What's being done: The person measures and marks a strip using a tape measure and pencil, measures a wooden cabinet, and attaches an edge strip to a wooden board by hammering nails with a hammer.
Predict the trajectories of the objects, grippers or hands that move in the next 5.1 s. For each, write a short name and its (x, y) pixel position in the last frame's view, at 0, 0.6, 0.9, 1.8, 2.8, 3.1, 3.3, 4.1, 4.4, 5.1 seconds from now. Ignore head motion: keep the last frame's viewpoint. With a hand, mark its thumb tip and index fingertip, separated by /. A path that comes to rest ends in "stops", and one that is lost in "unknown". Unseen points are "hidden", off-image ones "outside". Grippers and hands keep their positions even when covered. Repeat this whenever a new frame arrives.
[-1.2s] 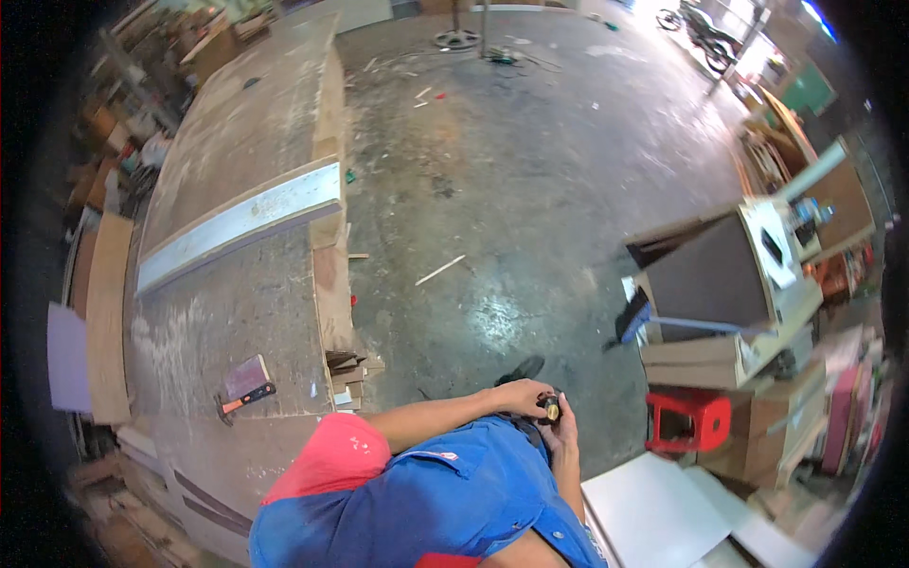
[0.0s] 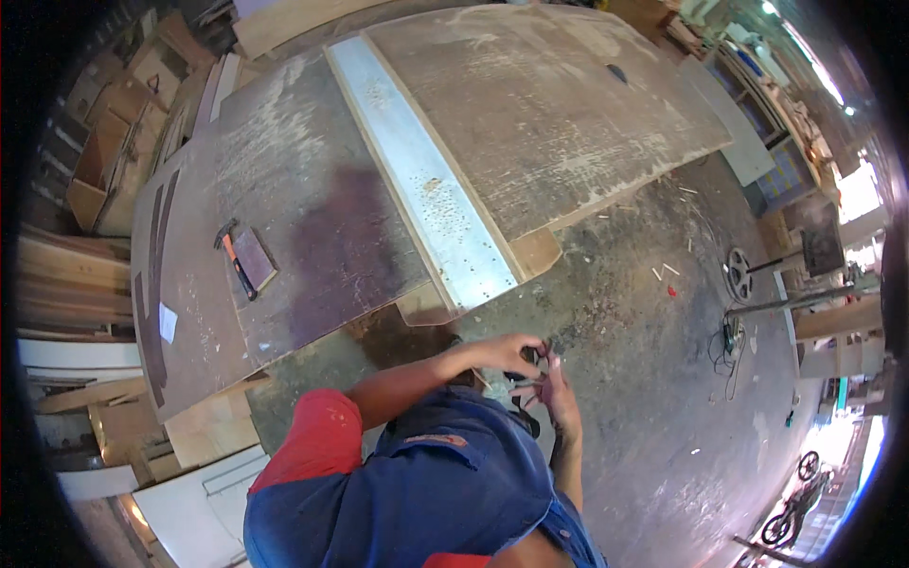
black tape measure: (533, 356) (346, 242) stops
long white-faced wooden board: (420, 173) (420, 173) (420, 173) (409, 161) (353, 128) (336, 129) (356, 119) (360, 151) (365, 172) (372, 174)
claw hammer with orange and black handle: (234, 257) (234, 257) (234, 257) (234, 257) (247, 245) (234, 264) (240, 250) (545, 145) (529, 202) (452, 196)
left hand: (536, 376)/(546, 356) (356, 252)/(329, 243) (402, 321)/(371, 337) (445, 325)/(425, 314) (268, 277)/(259, 281) (245, 294)/(242, 299) (258, 269)/(255, 280) (397, 184)/(368, 156) (405, 204)/(363, 187) (401, 205)/(361, 183)
right hand: (558, 358)/(544, 347) (558, 292)/(560, 285) (555, 246)/(549, 257) (557, 217)/(559, 238) (435, 256)/(425, 245) (423, 264)/(414, 251) (431, 258)/(424, 244) (536, 140)/(526, 146) (540, 225)/(527, 226) (447, 221)/(439, 231)

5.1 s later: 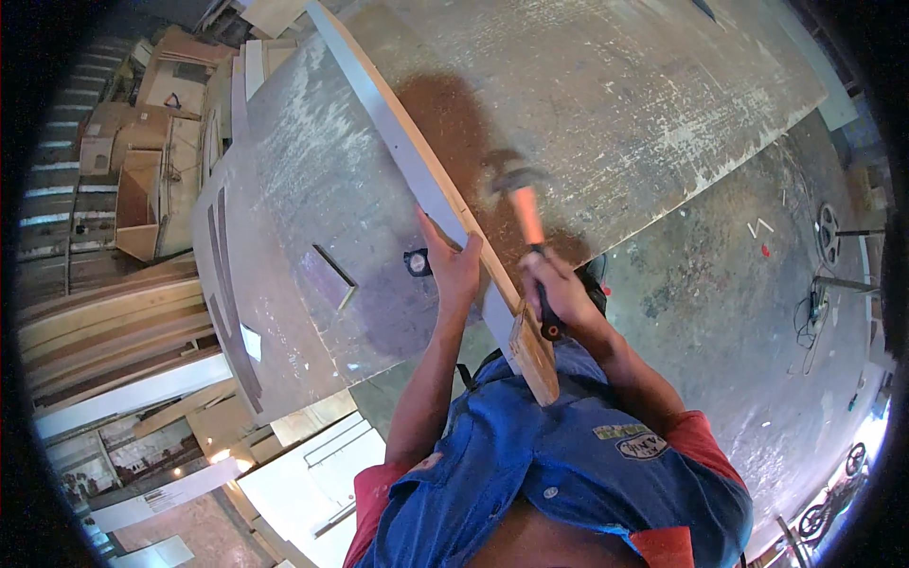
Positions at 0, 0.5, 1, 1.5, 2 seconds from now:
long white-faced wooden board: (432, 182) (424, 183) (413, 162) (398, 144) (399, 160)
claw hammer with orange and black handle: (535, 241) (511, 245) (480, 97) (387, 60) (389, 64)
left hand: (473, 235)/(420, 208) (470, 242)/(421, 215) (470, 254)/(416, 222) (475, 260)/(420, 236) (477, 264)/(420, 246)
right hand: (532, 256)/(522, 266) (514, 261)/(508, 278) (479, 97)/(471, 110) (390, 52)/(389, 58) (386, 63)/(380, 71)

